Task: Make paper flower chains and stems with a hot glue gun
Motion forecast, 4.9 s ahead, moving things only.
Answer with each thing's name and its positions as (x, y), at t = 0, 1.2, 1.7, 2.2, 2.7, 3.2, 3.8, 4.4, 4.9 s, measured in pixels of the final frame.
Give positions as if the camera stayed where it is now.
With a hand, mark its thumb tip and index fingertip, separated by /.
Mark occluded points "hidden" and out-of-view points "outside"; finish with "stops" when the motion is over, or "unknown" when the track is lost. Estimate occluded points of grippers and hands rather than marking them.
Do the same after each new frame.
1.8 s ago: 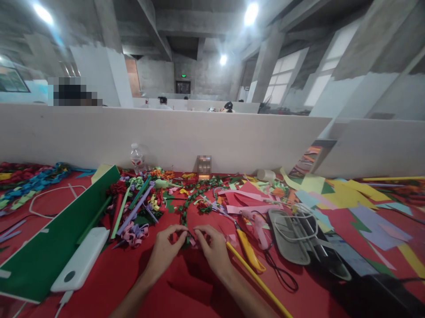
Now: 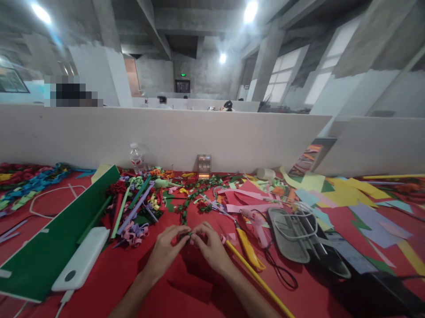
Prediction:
pink and green paper chain on yellow stem: (193, 238) (196, 236) (196, 240) (197, 240) (198, 241) (202, 240) (205, 240) (205, 228) (227, 204)
left hand: (187, 236)/(189, 229) (186, 234)/(188, 229) (187, 237)/(189, 236) (187, 237)/(189, 236) (186, 234)/(188, 233) (181, 228)/(181, 223) (182, 231)/(182, 227) (179, 228)/(180, 226) (171, 220)/(171, 216)
right hand: (192, 233)/(192, 240) (198, 229)/(195, 232) (195, 232)/(191, 235) (197, 229)/(191, 230) (208, 223)/(204, 225) (253, 272)/(248, 268) (258, 274)/(251, 268) (251, 266)/(248, 260) (262, 241)/(252, 228)

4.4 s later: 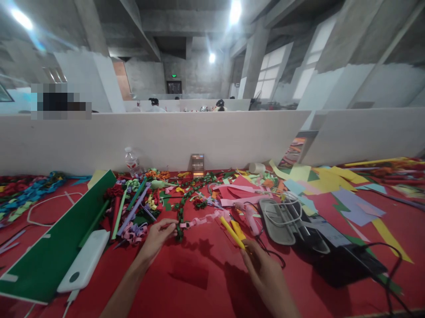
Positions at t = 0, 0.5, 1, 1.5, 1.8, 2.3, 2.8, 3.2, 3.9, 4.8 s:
pink and green paper chain on yellow stem: (199, 221) (215, 196) (296, 98) (191, 69) (116, 124) (119, 180) (111, 212) stops
left hand: (176, 224)/(177, 222) (169, 217)/(168, 213) (165, 214)/(166, 214) (147, 193)/(149, 191) (111, 182)/(126, 181) (115, 194)/(115, 191) (135, 204)/(135, 196) (125, 221)/(130, 217) (158, 233)/(161, 221) (138, 232)/(148, 231)
right hand: (242, 250)/(240, 246) (247, 225)/(240, 216) (319, 112)/(314, 107) (209, 68)/(209, 66) (122, 146)/(121, 147) (159, 247)/(151, 236) (203, 292)/(196, 266) (206, 268)/(200, 270) (209, 264)/(204, 242) (187, 269)/(180, 252)

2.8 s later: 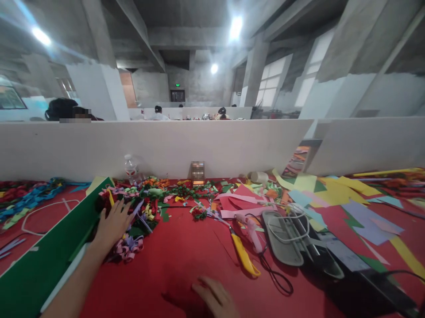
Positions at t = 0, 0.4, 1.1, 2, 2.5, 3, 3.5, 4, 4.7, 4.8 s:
green paper sheet: hidden hidden hidden (146, 237) (146, 236) (152, 233) (158, 230) (159, 236) (173, 256) (179, 255)
purple paper flower chain with stem: (129, 246) (129, 246) (129, 246) (122, 236) (117, 240) (113, 247) (107, 242) (106, 247) stops
left hand: (131, 213)/(132, 204) (119, 232)/(125, 227) (154, 246)/(157, 232) (132, 244)/(142, 242) (140, 248)/(143, 243) (163, 231)/(174, 223) (157, 227)/(165, 223) (152, 224)/(160, 219) stops
right hand: (199, 317)/(192, 285) (203, 289)/(196, 291) (207, 284)/(201, 258) (182, 290)/(175, 269) (140, 240)/(145, 242) unknown

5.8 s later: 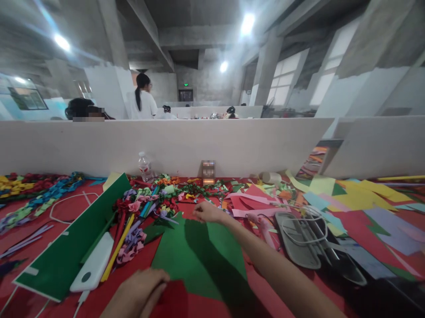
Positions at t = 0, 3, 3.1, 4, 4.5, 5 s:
green paper sheet: (201, 258) (203, 262) (205, 267) (207, 265) (207, 260) (206, 253)
small red paper piece: (189, 211) (165, 207) stops
left hand: (167, 278)/(173, 282) (169, 287)/(184, 277) (165, 297)/(183, 282) (182, 317)/(196, 309) outside/(199, 310) (197, 308)/(206, 290)

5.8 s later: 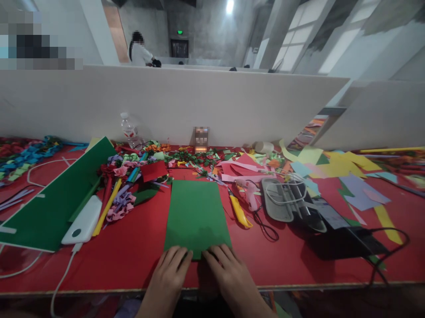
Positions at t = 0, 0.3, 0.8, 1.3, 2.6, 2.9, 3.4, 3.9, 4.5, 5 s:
green paper sheet: (197, 217) (196, 217) (197, 213) (196, 214) (182, 208) (182, 210) (191, 211) (194, 214) (184, 208) (185, 203)
left hand: (176, 265)/(192, 252) (176, 259)/(195, 246) (188, 251)/(197, 246) (191, 249)/(200, 236) (181, 225)/(187, 223) (183, 239)/(189, 226) (189, 235)/(191, 222) (186, 248)/(193, 234) (184, 232)/(190, 231) (181, 221)/(187, 214)
right hand: (211, 259)/(203, 253) (211, 253)/(203, 256) (211, 243)/(208, 251) (215, 243)/(207, 243) (196, 223)/(194, 223) (203, 228)/(200, 229) (207, 239)/(199, 233) (205, 251)/(196, 244) (204, 227)/(197, 225) (202, 220)/(195, 216)

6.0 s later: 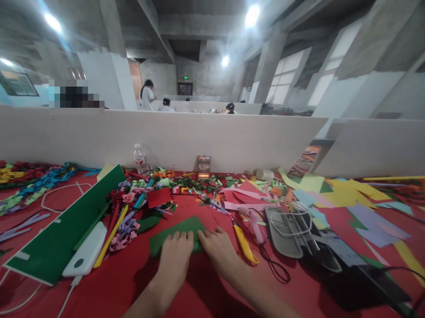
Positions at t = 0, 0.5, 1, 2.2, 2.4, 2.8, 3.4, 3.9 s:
green paper sheet: (177, 234) (176, 234) (188, 235) (178, 228) (197, 228) (193, 224) (189, 234) (187, 233)
left hand: (184, 247)/(190, 238) (187, 240)/(192, 235) (186, 235)/(194, 226) (187, 227)/(187, 226) (204, 229)/(200, 229) (206, 227)/(204, 229) (201, 231)/(197, 231) (201, 238)/(195, 235)
right hand: (207, 242)/(202, 241) (206, 245)/(198, 238) (209, 232)/(202, 226) (211, 224)/(208, 202) (207, 227)/(200, 205) (195, 228)/(186, 202) (188, 241)/(174, 210) (200, 229)/(196, 219)

